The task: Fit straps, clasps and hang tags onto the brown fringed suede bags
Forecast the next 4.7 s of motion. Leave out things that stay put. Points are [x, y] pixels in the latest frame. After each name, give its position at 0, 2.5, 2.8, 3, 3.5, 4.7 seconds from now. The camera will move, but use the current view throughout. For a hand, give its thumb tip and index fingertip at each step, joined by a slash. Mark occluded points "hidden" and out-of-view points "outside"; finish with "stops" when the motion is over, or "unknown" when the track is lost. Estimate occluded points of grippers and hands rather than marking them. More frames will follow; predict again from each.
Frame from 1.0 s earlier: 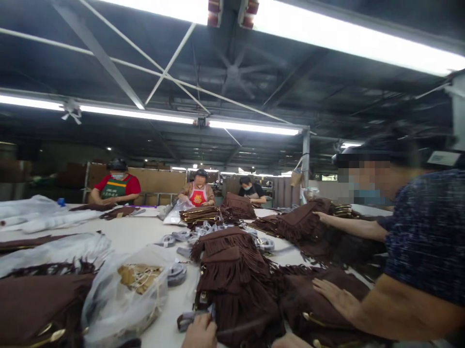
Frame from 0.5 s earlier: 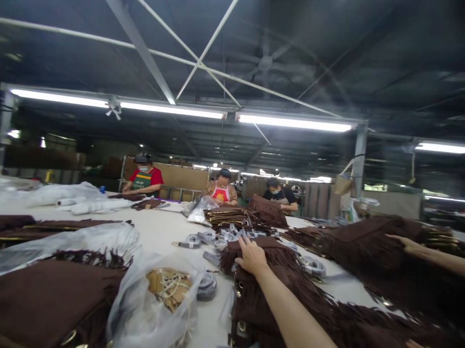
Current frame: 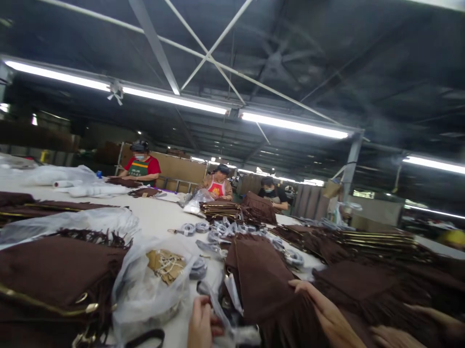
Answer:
brown fringed suede bag: [267, 285] outside outside stops
left hand: [203, 303]/[210, 299] outside unknown

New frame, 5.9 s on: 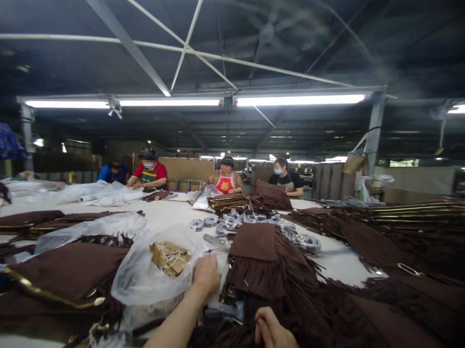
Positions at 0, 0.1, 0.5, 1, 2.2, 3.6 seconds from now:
brown fringed suede bag: [236, 335] [236, 335] [236, 335] [236, 335] [236, 335] outside
coiled wrapped shoulder strap with clasps: [211, 255] [223, 272] [215, 291] [200, 331] outside hidden
left hand: [216, 277]/[216, 263] [217, 289]/[218, 280] [208, 305]/[207, 297] [194, 288]/[200, 294] outside outside

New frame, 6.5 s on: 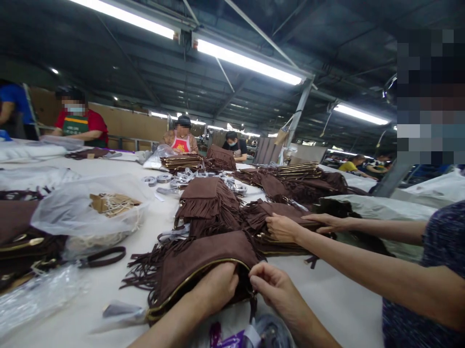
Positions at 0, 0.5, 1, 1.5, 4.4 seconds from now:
brown fringed suede bag: [203, 268] [200, 270] [198, 272] [196, 272] [167, 249]
left hand: [234, 275]/[243, 273] [244, 268]/[242, 282] [251, 287]/[244, 286] [248, 292]/[243, 290] unknown
right hand: [248, 278]/[251, 284] [250, 287]/[249, 292] stops

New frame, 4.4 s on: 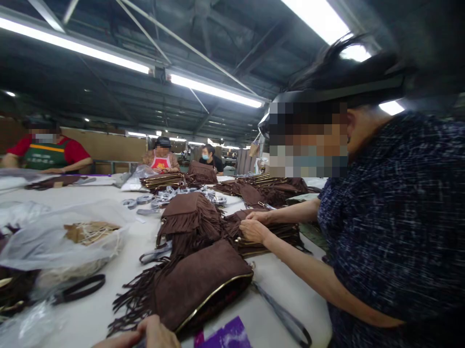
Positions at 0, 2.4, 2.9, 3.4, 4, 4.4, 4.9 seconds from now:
kraft hang tag with white string: hidden hidden hidden hidden [128, 259] [169, 275] [159, 309]
clear plastic bag of hang tags: [69, 244] [69, 244] [79, 246] stops

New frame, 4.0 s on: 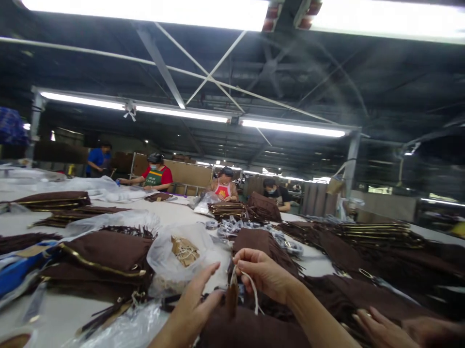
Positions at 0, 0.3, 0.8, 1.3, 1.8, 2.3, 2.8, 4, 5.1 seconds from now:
brown fringed suede bag: [251, 329] [251, 329] [251, 329] [251, 329] [251, 329] [251, 329] [251, 329] outside outside
kraft hang tag with white string: [232, 295] [274, 342] outside [320, 341] outside outside outside hidden hidden
left hand: [214, 294]/[221, 267] outside/[277, 337] [250, 327]/[247, 342] [207, 247]/[204, 242] outside unknown
right hand: [236, 264]/[237, 263] [267, 309]/[264, 302] outside/[240, 334] [319, 326]/[295, 319] [340, 338]/[310, 329] outside outside outside outside

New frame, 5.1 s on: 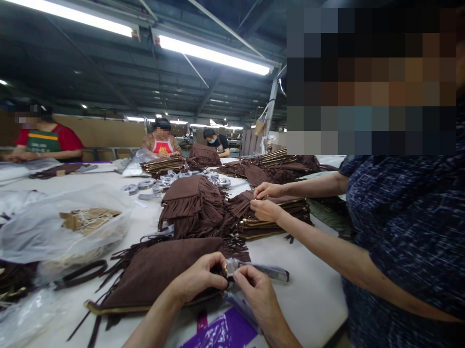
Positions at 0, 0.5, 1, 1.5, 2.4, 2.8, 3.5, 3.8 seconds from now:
brown fringed suede bag: [166, 274] [165, 273] [161, 275] [159, 276] stops
left hand: [223, 288]/[228, 272] [221, 279]/[224, 271] [228, 263]/[222, 257] [228, 252]/[222, 270] [219, 276]/[227, 258] [217, 276]/[224, 258] [224, 273]/[232, 261] [215, 265]/[221, 248]
right hand: [235, 272]/[235, 282] [229, 270]/[231, 280] [227, 254]/[229, 264] [227, 260]/[227, 268] [233, 264]/[235, 274] [230, 264]/[231, 274] [227, 267]/[228, 278] [233, 265]/[230, 269]

